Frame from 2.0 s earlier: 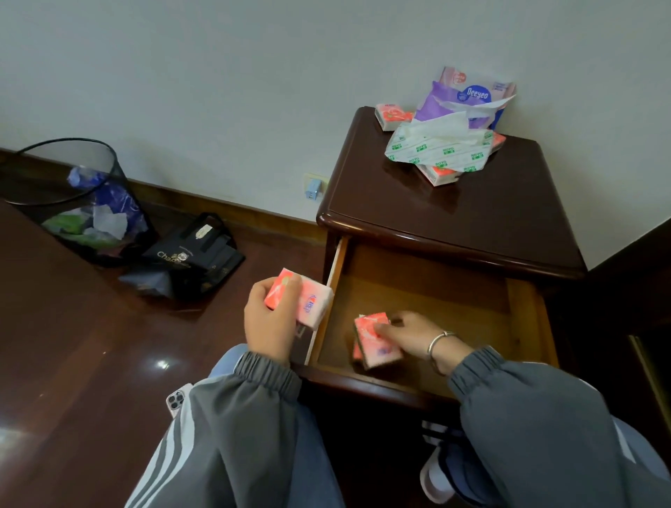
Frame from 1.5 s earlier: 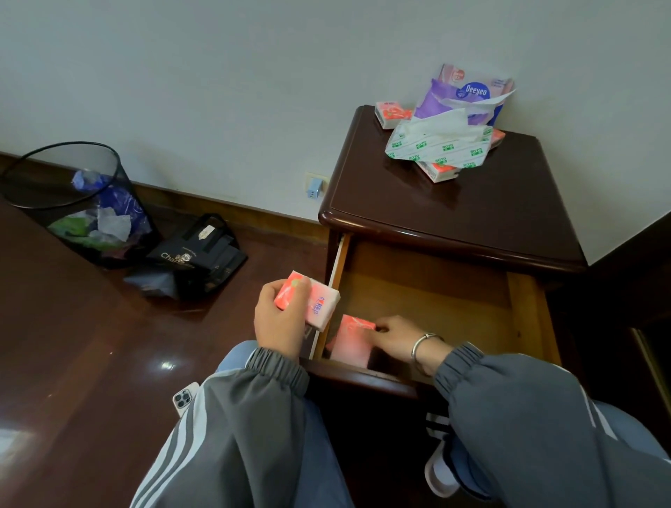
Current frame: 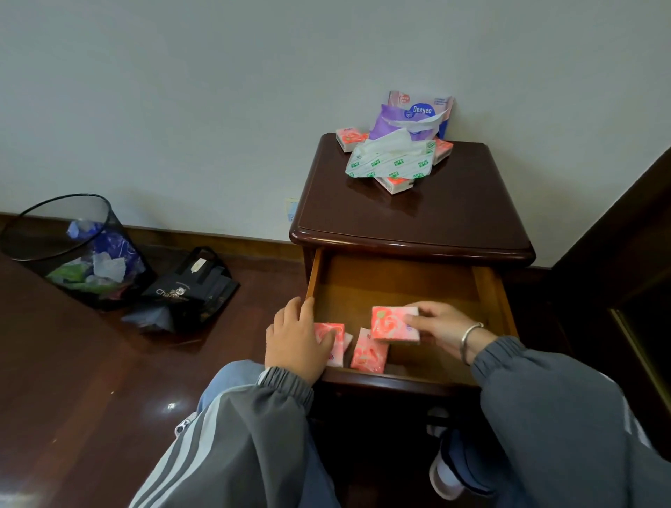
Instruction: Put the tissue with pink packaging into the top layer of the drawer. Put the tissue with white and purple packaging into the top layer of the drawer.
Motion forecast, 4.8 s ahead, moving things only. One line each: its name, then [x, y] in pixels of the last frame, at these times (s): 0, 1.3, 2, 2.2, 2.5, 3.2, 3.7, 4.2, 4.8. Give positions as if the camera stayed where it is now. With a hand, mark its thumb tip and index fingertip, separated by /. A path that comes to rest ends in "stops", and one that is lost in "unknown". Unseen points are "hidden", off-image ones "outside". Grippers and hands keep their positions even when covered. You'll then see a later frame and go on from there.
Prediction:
white and green tissue pack: [391, 158] [391, 158] [391, 158] [391, 158] [391, 158] [391, 158] [378, 132] [338, 179] [336, 173]
small pink tissue pack: [395, 324] [364, 353] [353, 349] stops
left hand: [330, 327]/[311, 295] [337, 332]/[340, 329] [321, 318]/[315, 317] [322, 316]/[314, 316] [307, 292]/[294, 277] [360, 187]/[368, 155] [353, 157]/[350, 154] [359, 202]/[344, 189] [334, 190]/[323, 180]
right hand: [404, 321]/[398, 313] [362, 354]/[363, 321] [359, 326]/[359, 334] [351, 322]/[348, 337] [407, 267]/[401, 270] [453, 218]/[469, 203] [456, 220]/[471, 203] [464, 217]/[470, 207] [438, 112]/[440, 123]

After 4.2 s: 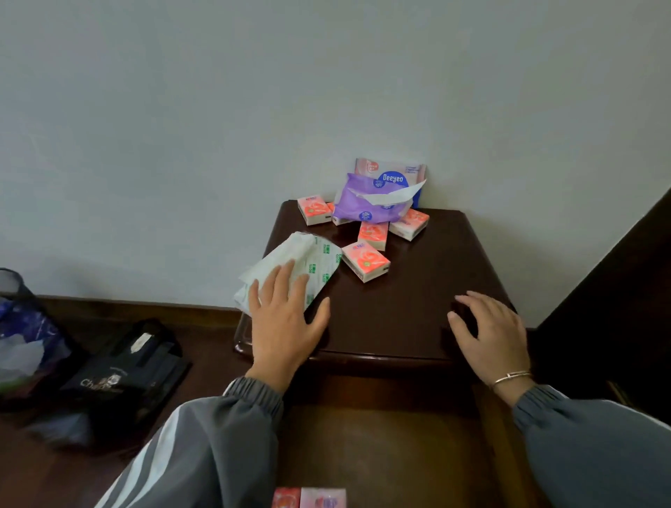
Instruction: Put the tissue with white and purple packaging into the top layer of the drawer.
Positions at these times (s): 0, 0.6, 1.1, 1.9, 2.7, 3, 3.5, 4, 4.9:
white and green tissue pack: [297, 270] [294, 264] [294, 264] [284, 298] [319, 442] [330, 418] [328, 419] [320, 417] [294, 463]
purple tissue pack: [373, 198] [373, 198] [374, 202] [437, 406] [469, 450] [462, 451] [422, 443] [441, 429] [329, 398]
left hand: [324, 300]/[305, 281] [292, 283]/[280, 267] [262, 280]/[243, 265] [259, 317]/[236, 321] [286, 465]/[283, 468] [321, 443]/[278, 416] [262, 441]/[255, 402] [327, 448]/[321, 442] [259, 444]/[262, 424]
right hand: [452, 313]/[458, 298] [411, 184]/[414, 194] [395, 210]/[396, 205] [480, 433]/[463, 417] [505, 482]/[517, 482] [499, 481]/[511, 476] [462, 467]/[465, 450] [473, 465]/[471, 458] [354, 428]/[362, 420]

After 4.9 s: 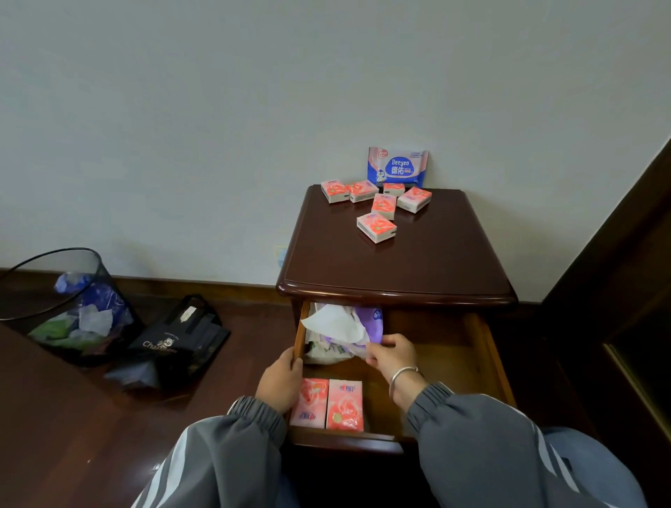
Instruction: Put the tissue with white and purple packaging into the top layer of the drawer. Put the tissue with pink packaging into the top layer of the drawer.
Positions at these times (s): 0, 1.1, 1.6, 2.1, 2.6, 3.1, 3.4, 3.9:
white and green tissue pack: [320, 348] [320, 348] [335, 321] [340, 332] stops
purple tissue pack: [349, 328] [385, 338] stops
small pink tissue pack: [334, 191] [334, 191] [334, 191] [334, 191] [334, 191] [334, 191] [330, 190] [319, 234]
small pink tissue pack: [363, 191] [363, 191] [363, 191] [363, 191] [363, 191] [363, 191] [366, 191] [356, 237]
small pink tissue pack: [384, 205] [384, 205] [384, 205] [384, 205] [384, 205] [384, 205] [383, 201] [412, 244]
small pink tissue pack: [376, 226] [376, 226] [376, 226] [376, 226] [376, 226] [376, 226] [375, 227] [417, 277]
left hand: [298, 353]/[299, 345] [298, 356]/[297, 346] [342, 348]/[343, 326] [346, 336]/[349, 319] [325, 238]/[320, 216] [352, 190]/[353, 177] [357, 199]/[358, 190] [360, 252]/[342, 241]
right hand: [368, 345]/[374, 339] [402, 355]/[419, 338] [387, 351]/[394, 324] [419, 343]/[411, 317] [396, 249]/[409, 221] [355, 223]/[372, 188] [358, 221]/[372, 198] [396, 268]/[398, 245]

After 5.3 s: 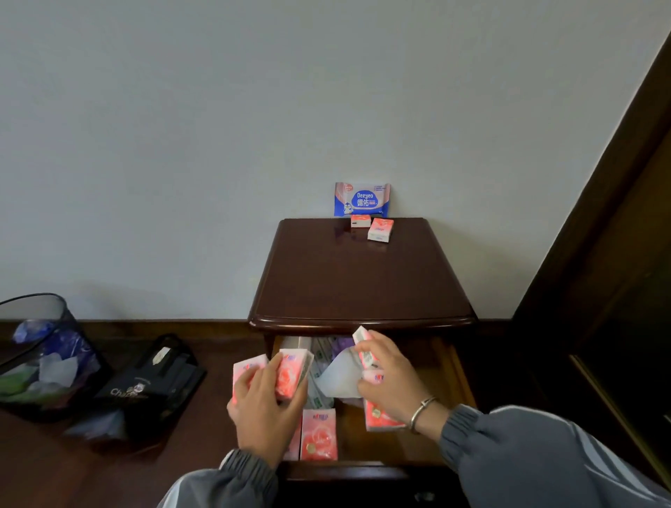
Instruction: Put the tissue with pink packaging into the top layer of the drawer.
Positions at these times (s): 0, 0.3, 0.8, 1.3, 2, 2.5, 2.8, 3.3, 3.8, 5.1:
small pink tissue pack: [250, 375] [247, 379] [248, 378] [251, 378] [251, 378] [252, 378] [252, 378] [252, 378] [252, 377] [300, 371]
small pink tissue pack: [294, 372] [290, 374] [289, 374] [293, 375] [293, 376] [294, 375] [293, 375] [293, 375] [292, 374] [336, 393]
small pink tissue pack: [366, 349] [363, 363] [398, 419] [395, 437] [398, 401] [384, 425] [379, 424] [377, 431] [378, 415] [353, 437]
small pink tissue pack: [382, 406] [363, 437] [367, 430] [367, 430] [367, 430] [367, 430] [356, 428] [348, 436] [367, 442] hidden
left hand: [303, 378]/[278, 352] [297, 375]/[272, 354] [298, 376]/[273, 355] [301, 378]/[278, 356] [301, 379]/[277, 357] [301, 378]/[278, 358] [301, 378]/[278, 359] [300, 379]/[277, 358] [301, 377]/[277, 357] [352, 405]/[332, 365]
right hand: [360, 382]/[351, 349] [356, 379]/[349, 363] [389, 435]/[382, 406] [397, 446]/[379, 405] [400, 410]/[410, 405] [384, 439]/[404, 416] [366, 422]/[383, 411] [362, 437]/[379, 426] [371, 424]/[371, 412] [344, 366]/[339, 387]

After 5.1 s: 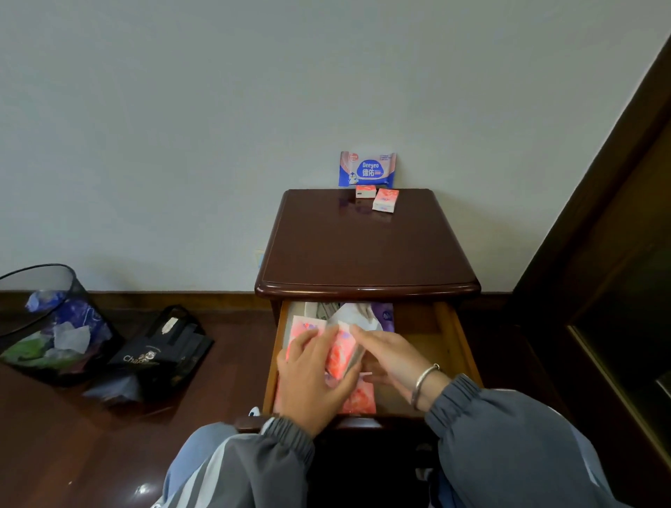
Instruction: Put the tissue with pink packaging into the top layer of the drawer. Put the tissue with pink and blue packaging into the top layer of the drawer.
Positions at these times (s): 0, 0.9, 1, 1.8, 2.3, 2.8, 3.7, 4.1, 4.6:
pink and blue wipes pack: [367, 170] [367, 170] [367, 170] [367, 170] [367, 170] [367, 170] [367, 170] [367, 170] [357, 185]
small pink tissue pack: [342, 351] [404, 358] [407, 365] [389, 393] stops
small pink tissue pack: [365, 192] [365, 192] [365, 192] [365, 192] [365, 192] [365, 192] [354, 204] [325, 224] [322, 224]
small pink tissue pack: [386, 200] [386, 200] [386, 200] [386, 200] [386, 200] [386, 200] [373, 224] [348, 245] [342, 239]
left hand: [357, 362]/[338, 327] [414, 385]/[397, 321] [352, 355]/[337, 314] [287, 359]/[278, 367] [261, 291]/[255, 284] [352, 218]/[347, 202] [377, 228]/[374, 213] [358, 246]/[343, 232] [344, 235]/[333, 223]
right hand: [350, 327]/[345, 346] [406, 348]/[406, 349] [405, 350]/[408, 344] [387, 382]/[401, 389] [429, 277]/[425, 275] [397, 235]/[409, 221] [401, 232]/[411, 221] [407, 226]/[409, 221] [362, 210]/[361, 199]

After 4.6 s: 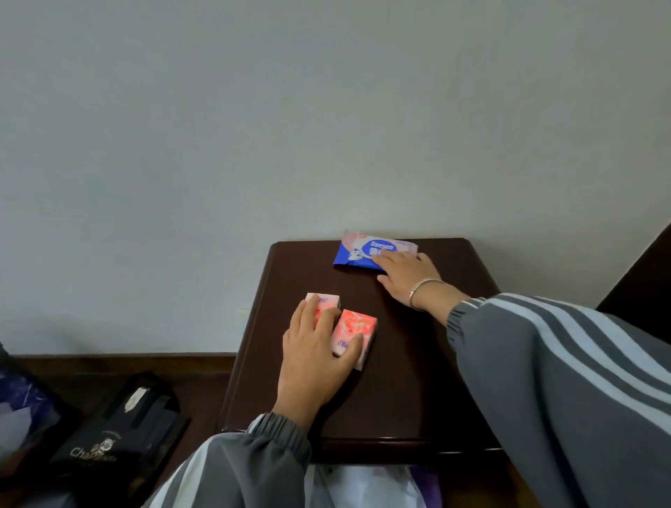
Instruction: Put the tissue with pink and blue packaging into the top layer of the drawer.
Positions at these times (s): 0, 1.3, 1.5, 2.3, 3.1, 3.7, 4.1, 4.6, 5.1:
pink and blue wipes pack: [374, 251] [575, 501] outside outside stops
small pink tissue pack: [323, 307] [299, 414] [275, 490] outside outside outside outside outside outside
small pink tissue pack: [353, 336] [355, 450] outside outside outside outside outside stops
left hand: [357, 334]/[339, 306] [362, 443]/[333, 421] outside/[321, 479] outside outside outside outside outside outside/[427, 503]
right hand: [379, 276]/[375, 256] [546, 478]/[564, 463] outside outside outside outside outside outside outside

